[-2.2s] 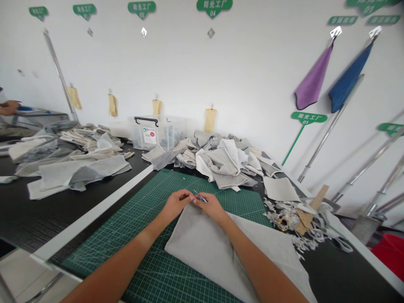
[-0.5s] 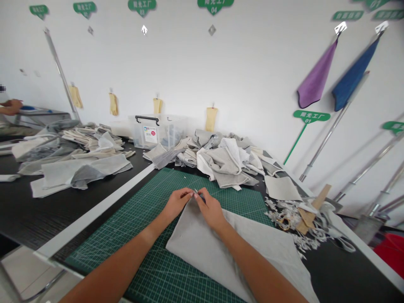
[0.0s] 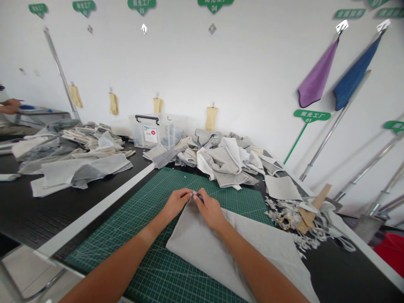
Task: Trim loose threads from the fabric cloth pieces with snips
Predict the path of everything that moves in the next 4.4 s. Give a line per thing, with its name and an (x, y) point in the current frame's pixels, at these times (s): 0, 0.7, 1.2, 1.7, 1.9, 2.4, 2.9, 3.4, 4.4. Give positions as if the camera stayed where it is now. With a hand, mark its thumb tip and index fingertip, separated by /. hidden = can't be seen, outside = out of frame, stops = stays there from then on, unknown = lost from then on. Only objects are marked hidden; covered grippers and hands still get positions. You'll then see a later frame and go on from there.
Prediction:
blue-handled thread snips: (199, 197) (199, 197) (202, 195) (205, 194) (205, 194) (207, 192) (232, 172) (321, 149) outside
light gray hemmed cloth: (234, 252) (233, 253) (233, 253) (233, 251) (233, 251) (232, 251) (237, 233) (254, 217) (254, 215)
left hand: (192, 194)/(197, 194) (193, 194)/(197, 196) (193, 193)/(196, 196) (193, 193)/(196, 193) (193, 193)/(196, 193) (195, 198)/(194, 200) (199, 210)/(195, 215) (196, 191)/(198, 191) (185, 162)/(181, 163)
right hand: (197, 197)/(197, 198) (197, 197)/(198, 199) (199, 196)/(198, 201) (199, 194)/(200, 201) (198, 196)/(198, 198) (198, 195)/(200, 197) (220, 172)/(223, 173) (291, 150)/(297, 153) (376, 161)/(385, 164)

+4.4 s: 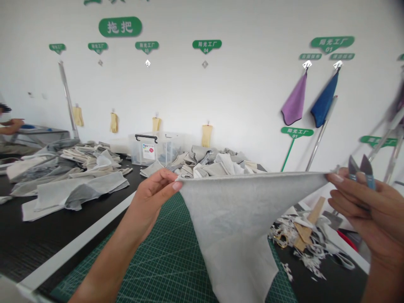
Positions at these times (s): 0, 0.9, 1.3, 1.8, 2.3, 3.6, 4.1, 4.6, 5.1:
blue-handled thread snips: (362, 173) (273, 178) (218, 198) (209, 211) (211, 210) hidden hidden hidden hidden
light gray hemmed cloth: (239, 227) (213, 249) (212, 263) (208, 271) stops
left hand: (180, 183)/(176, 183) (199, 186)/(204, 184) (204, 199)/(206, 199) (201, 210)/(201, 211) (201, 210)/(202, 213) (201, 207)/(204, 208) stops
right hand: (328, 178)/(336, 180) (260, 181)/(259, 178) (211, 197)/(210, 195) (203, 210)/(203, 210) (206, 210)/(205, 212) (206, 210)/(206, 217) stops

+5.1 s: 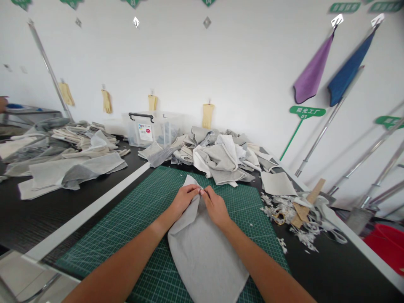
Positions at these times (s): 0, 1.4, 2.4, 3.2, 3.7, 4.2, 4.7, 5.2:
blue-handled thread snips: hidden hidden hidden hidden (210, 189) (227, 171) (316, 143) (388, 144)
light gray hemmed cloth: (206, 248) (207, 248) (205, 248) (206, 248) (207, 247) (216, 242) (220, 218) (269, 203)
left hand: (200, 190)/(204, 191) (200, 189)/(204, 189) (199, 188)/(203, 191) (201, 189)/(203, 192) (200, 186)/(202, 187) (208, 196)/(208, 196) (209, 206)/(206, 208) (188, 185)/(186, 186)
right hand: (204, 192)/(204, 196) (206, 190)/(205, 199) (203, 191)/(203, 198) (206, 189)/(205, 196) (203, 188)/(203, 191) (220, 170)/(220, 174) (294, 144)/(295, 145) (351, 148)/(377, 162)

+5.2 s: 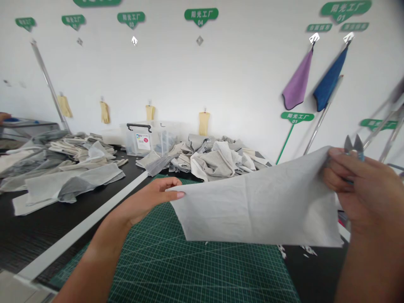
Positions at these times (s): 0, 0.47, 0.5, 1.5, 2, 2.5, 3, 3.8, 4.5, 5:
blue-handled thread snips: (355, 150) (288, 168) (281, 169) (207, 187) (209, 185) (206, 186) (210, 185) (208, 187) (207, 187) (197, 199)
light gray hemmed cloth: (259, 206) (244, 216) (243, 216) (219, 232) (218, 233) (216, 232) (218, 232) (217, 233) (215, 232) (214, 235)
right hand: (326, 154)/(348, 166) (276, 170)/(276, 174) (269, 171)/(268, 174) (200, 187)/(200, 194) (197, 189)/(198, 189) (196, 190)/(201, 193) (199, 189)/(204, 194) (196, 192)/(196, 191) (196, 190)/(197, 193) (187, 205)/(192, 206)

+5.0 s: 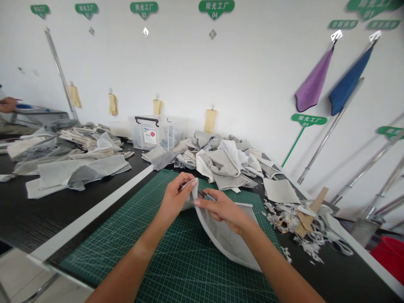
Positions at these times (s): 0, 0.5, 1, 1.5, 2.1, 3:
blue-handled thread snips: (207, 196) (212, 196) (234, 192) (268, 196) (292, 175) (324, 161)
light gray hemmed cloth: (224, 234) (223, 220) (210, 197) (223, 209) (231, 185) hidden
left hand: (195, 182)/(195, 182) (186, 176)/(186, 176) (165, 169)/(165, 166) (157, 165)/(159, 163) (163, 162)/(163, 160) (167, 161)/(168, 158)
right hand: (197, 202)/(201, 203) (205, 196)/(205, 194) (226, 195)/(232, 199) (260, 196)/(263, 196) (280, 176)/(280, 183) (300, 162)/(299, 166)

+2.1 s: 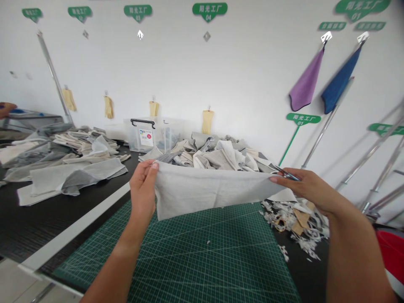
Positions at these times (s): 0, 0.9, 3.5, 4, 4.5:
blue-handled thread snips: (285, 174) (313, 160) (278, 166) (283, 164) (307, 164)
light gray hemmed cloth: (211, 188) (219, 194) (67, 172) (77, 180) (77, 180)
gray textured cloth: (223, 157) (223, 157) (223, 157) (223, 157) (229, 165)
left hand: (157, 165)/(157, 163) (161, 163)/(162, 161) (104, 178)/(96, 176) (162, 176)/(159, 169) (222, 187)/(220, 182)
right hand: (274, 175)/(274, 182) (291, 161)/(291, 165) (265, 169)/(263, 175) (269, 168)/(266, 174) (291, 168)/(284, 172)

